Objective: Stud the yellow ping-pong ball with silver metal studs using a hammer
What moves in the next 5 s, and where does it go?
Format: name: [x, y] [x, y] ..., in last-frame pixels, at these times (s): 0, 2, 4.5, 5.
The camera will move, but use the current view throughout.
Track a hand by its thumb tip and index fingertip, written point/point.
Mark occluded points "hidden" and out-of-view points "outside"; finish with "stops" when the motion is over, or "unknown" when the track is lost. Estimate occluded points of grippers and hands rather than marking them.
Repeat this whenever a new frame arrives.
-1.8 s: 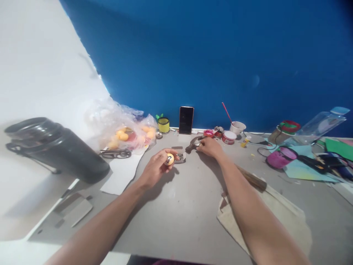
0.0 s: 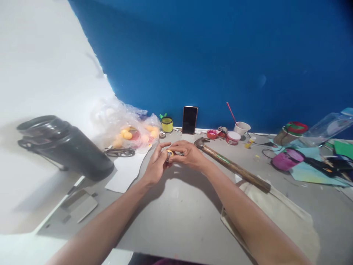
right hand: [168, 160]/[167, 159] [162, 162]/[159, 150] [159, 161]/[156, 149] [167, 153]/[164, 149]

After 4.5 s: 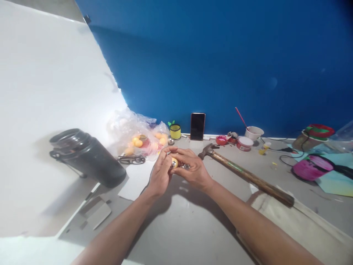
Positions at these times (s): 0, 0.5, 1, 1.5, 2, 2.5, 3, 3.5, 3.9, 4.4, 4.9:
yellow studded ping-pong ball: [174, 163] [174, 160] [174, 161] [177, 167] [177, 171] [177, 169] [178, 165] [180, 170] [180, 174] [180, 175] [178, 169]
left hand: [172, 154]/[175, 150] [179, 158]/[179, 152] [174, 155]/[179, 155] [178, 160]/[182, 161] [181, 164]/[184, 163] [180, 162]/[182, 163] [185, 168]/[184, 165] [190, 176]/[185, 171] [190, 182]/[184, 175] [191, 185]/[184, 178] [187, 176]/[184, 166]
right hand: [169, 169]/[166, 157] [176, 160]/[174, 157] [191, 158]/[189, 160] [189, 164]/[190, 165] [188, 163]/[189, 164] [190, 163]/[189, 163] [189, 161]/[189, 162] [189, 161]/[189, 162] [189, 161]/[190, 162] [189, 161]/[190, 162] [190, 158]/[189, 160]

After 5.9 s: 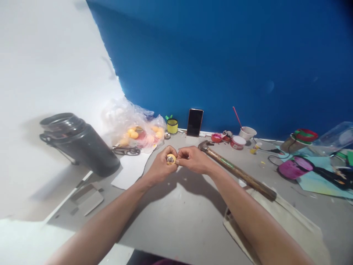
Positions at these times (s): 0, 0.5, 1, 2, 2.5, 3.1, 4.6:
yellow studded ping-pong ball: [171, 159] [171, 159] [175, 157] [178, 154] [181, 147] [184, 153] [175, 151]
small silver metal stud: [176, 158] [176, 159] [182, 154] [184, 155] [193, 134] [209, 118] [189, 155]
left hand: [176, 165]/[174, 159] [177, 164]/[174, 160] [181, 163]/[180, 155] [184, 156]/[185, 151] [189, 150]/[186, 148] [192, 157]/[189, 153] [181, 156]/[181, 149]
right hand: [177, 163]/[181, 164] [177, 163]/[181, 164] [180, 157]/[184, 158] [183, 158]/[189, 160] [193, 132]/[194, 139] [212, 116]/[210, 124] [192, 154]/[191, 156]

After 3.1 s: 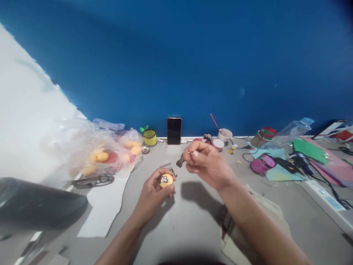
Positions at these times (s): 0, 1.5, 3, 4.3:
yellow studded ping-pong ball: [166, 180] [157, 179] [162, 186] [163, 188]
small silver metal stud: [189, 152] [173, 180] [168, 185] [167, 188]
left hand: [176, 185]/[172, 178] [164, 184]/[162, 173] [167, 190]/[167, 185] [167, 194]/[167, 186]
right hand: [192, 154]/[191, 156] [175, 180]/[174, 180] [167, 187]/[169, 186] [168, 192]/[170, 189]

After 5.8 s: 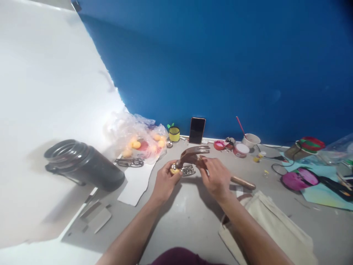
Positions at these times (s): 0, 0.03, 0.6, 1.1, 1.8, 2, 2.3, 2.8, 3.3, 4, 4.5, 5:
claw hammer with wooden handle: [216, 169] [216, 169] [218, 165] [235, 175] [237, 178] stops
left hand: [183, 172]/[180, 163] [183, 172]/[181, 163] [182, 171]/[180, 164] [180, 166]/[182, 163] [178, 168]/[178, 159] [179, 169]/[177, 160] [179, 170]/[178, 162] [181, 173]/[180, 164] [183, 174]/[177, 168] [184, 179]/[181, 169] [175, 166]/[184, 163] [174, 162]/[179, 163]
right hand: [203, 163]/[202, 159] [202, 163]/[201, 160] [204, 161]/[201, 161] [214, 160]/[215, 154] [213, 161]/[213, 158] [197, 163]/[195, 165] [191, 168]/[188, 170] [190, 168]/[190, 169] [190, 166]/[189, 167] [191, 167]/[189, 168] [191, 168]/[189, 170] [189, 165]/[189, 167]

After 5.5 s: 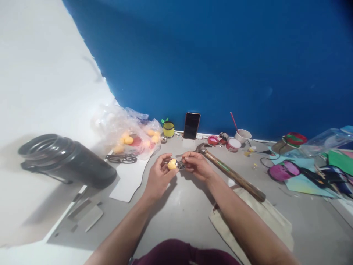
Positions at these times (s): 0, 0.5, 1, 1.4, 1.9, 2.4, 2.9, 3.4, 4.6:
yellow studded ping-pong ball: [172, 164] [171, 167] [171, 168] [170, 168] [170, 168] [169, 167] [165, 165] [165, 167] [163, 161]
claw hammer with wooden handle: [228, 172] [228, 172] [228, 172] [228, 172] [228, 172] [228, 171] [209, 159] [208, 162] [225, 168]
small silver metal stud: [183, 158] [176, 168] [174, 169] [172, 170] hidden hidden hidden hidden hidden
left hand: [178, 169]/[172, 156] [174, 172]/[174, 166] [171, 171]/[173, 168] [170, 170]/[172, 169] [171, 170]/[171, 169] [176, 173]/[173, 165] [172, 167]/[171, 161] [173, 168]/[172, 164] [169, 163]/[169, 158]
right hand: [184, 159]/[184, 159] [177, 168]/[178, 168] [173, 170]/[176, 171] [172, 170]/[174, 170] [173, 170]/[173, 171] [206, 158]/[211, 156] [193, 155]/[194, 150] [189, 158]/[188, 158] [204, 153]/[204, 149]

